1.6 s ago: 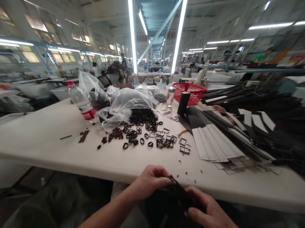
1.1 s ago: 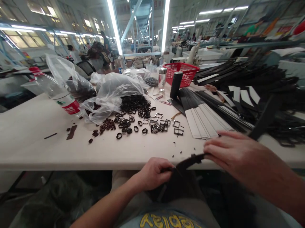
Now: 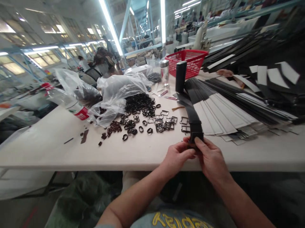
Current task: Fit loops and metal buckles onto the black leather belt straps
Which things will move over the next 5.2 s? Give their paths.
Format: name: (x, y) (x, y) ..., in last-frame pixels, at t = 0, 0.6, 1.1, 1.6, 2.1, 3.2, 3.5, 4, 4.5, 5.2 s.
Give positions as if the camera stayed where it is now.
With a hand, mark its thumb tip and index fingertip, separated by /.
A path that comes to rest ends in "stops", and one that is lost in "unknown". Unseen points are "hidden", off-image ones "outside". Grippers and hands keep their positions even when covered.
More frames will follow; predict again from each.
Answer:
black leather belt strap with buckle: (194, 123) (186, 123) (186, 123) (188, 129) (187, 132) (190, 131) (191, 131) (191, 131) (190, 133) (190, 140)
small black belt loop: (145, 123) (144, 121) (175, 133) (183, 143) (183, 146) (188, 143) (189, 146) (188, 146) (190, 148) (189, 150)
left hand: (198, 151)/(197, 149) (148, 122)/(147, 123) (176, 136)/(172, 136) (181, 141)/(180, 137) (184, 143)/(184, 141) (187, 148)/(190, 142) (189, 148)/(188, 143) (186, 148)/(183, 142) (189, 152)/(187, 147) (174, 134)/(181, 131)
right hand: (194, 136)/(189, 138) (188, 140)/(187, 142) (183, 137)/(184, 142) (186, 147)/(191, 155) (185, 151)/(189, 157) (188, 150)/(190, 157) (187, 151)/(188, 156) (188, 151)/(187, 155) (189, 153)/(186, 154) (194, 152)/(192, 159)

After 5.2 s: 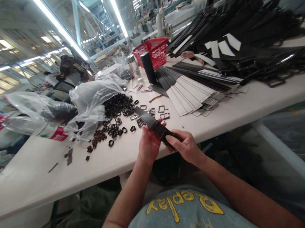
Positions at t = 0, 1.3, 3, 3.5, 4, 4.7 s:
black leather belt strap with buckle: (156, 127) (142, 128) (230, 55) (220, 63) stops
left hand: (146, 126)/(156, 120) (162, 136)/(165, 132) unknown
right hand: (166, 136)/(168, 143) (162, 143)/(161, 144) (221, 77)/(223, 73) (217, 71)/(214, 72) (167, 96)/(170, 88) (170, 91)/(174, 89)

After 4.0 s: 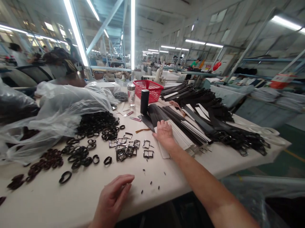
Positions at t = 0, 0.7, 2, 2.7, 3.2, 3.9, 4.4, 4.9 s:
black leather belt strap with slot: hidden hidden (169, 160) (142, 217) (135, 218) (150, 192) (165, 178) (148, 187)
small black belt loop: (108, 160) (108, 160) (108, 160) (108, 160) (108, 160) (108, 160) (107, 159) (122, 167)
black strap with white end: (161, 141) (163, 138) (155, 136) stops
long plain black leather strap: hidden hidden (160, 128) (168, 144) stops
left hand: (129, 185)/(134, 181) (129, 184)/(135, 181) (130, 184)/(134, 178) (120, 209)/(121, 195) (123, 215)/(123, 206) (139, 217)/(140, 225) (107, 162)/(107, 159) (120, 171)/(118, 169)
right hand: (154, 132)/(158, 125) (158, 128)/(161, 128) (154, 139)/(156, 140) (158, 225)/(156, 206) (135, 224)/(135, 212) (151, 195)/(151, 197) (164, 181)/(165, 180) (145, 193)/(148, 196)

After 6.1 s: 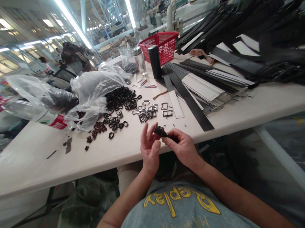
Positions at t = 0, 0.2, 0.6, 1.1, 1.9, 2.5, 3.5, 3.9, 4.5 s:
black leather belt strap with slot: (165, 134) (166, 137) (166, 143) (166, 142) (172, 138) (172, 139) (173, 139) (166, 138) (167, 136)
small black belt loop: (161, 132) (162, 136) (163, 141) hidden hidden hidden hidden hidden hidden
metal belt buckle: hidden hidden hidden hidden (143, 115) (137, 117) (134, 116) (155, 126) (165, 137)
left hand: (158, 138)/(151, 125) (158, 135)/(152, 124) (160, 138)/(159, 136) (156, 134)/(156, 134) (147, 119)/(146, 115) (135, 120)/(138, 116) (137, 115)/(134, 117) (152, 122)/(148, 125) (161, 136)/(159, 138)
right hand: (162, 137)/(166, 140) (164, 139)/(165, 140) (160, 145)/(161, 134) (166, 144)/(164, 137) (173, 141)/(171, 138) (173, 141)/(172, 137) (172, 142)/(172, 138) (167, 140)/(170, 142) (167, 139)/(167, 140)

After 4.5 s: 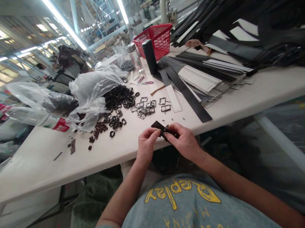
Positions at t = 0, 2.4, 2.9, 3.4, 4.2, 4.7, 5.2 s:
black leather belt strap with slot: (165, 130) hidden hidden (164, 100) (158, 114) (156, 105) (170, 101)
small black belt loop: hidden hidden hidden hidden (157, 113) (155, 103) (168, 96)
metal belt buckle: (163, 131) hidden hidden hidden (165, 131) (164, 117) (175, 116)

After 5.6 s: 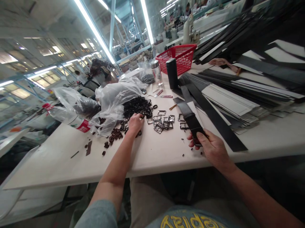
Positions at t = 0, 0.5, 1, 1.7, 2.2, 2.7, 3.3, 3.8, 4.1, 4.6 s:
black leather belt strap with slot: (192, 120) (187, 120) (182, 123) (178, 124) (178, 123) (176, 125) (177, 124) (181, 122) (182, 123) (178, 130)
small black belt loop: (190, 116) (185, 117) (181, 119) (176, 122) (177, 122) (176, 124) (177, 124) (180, 121) (182, 123) hidden
small black belt loop: (142, 117) (145, 116) (180, 133) (182, 136) (184, 134) (181, 141) (182, 139) (188, 139) (189, 137) hidden
left hand: (143, 119)/(143, 117) (147, 116)/(145, 119) (180, 135)/(178, 136) (180, 135)/(178, 137) (184, 138)/(182, 131) (183, 140)/(182, 137) (181, 139)/(184, 135) (187, 143)/(193, 139) (190, 142)/(183, 134) (172, 120)/(178, 122)
right hand: (195, 131)/(191, 136) (191, 134)/(188, 138) (188, 135)/(187, 140) (183, 138)/(185, 142) (183, 139)/(185, 143) (182, 142)/(184, 146) (184, 141)/(186, 146) (187, 143)/(186, 142) (191, 139)/(188, 140) (189, 141)/(190, 145)

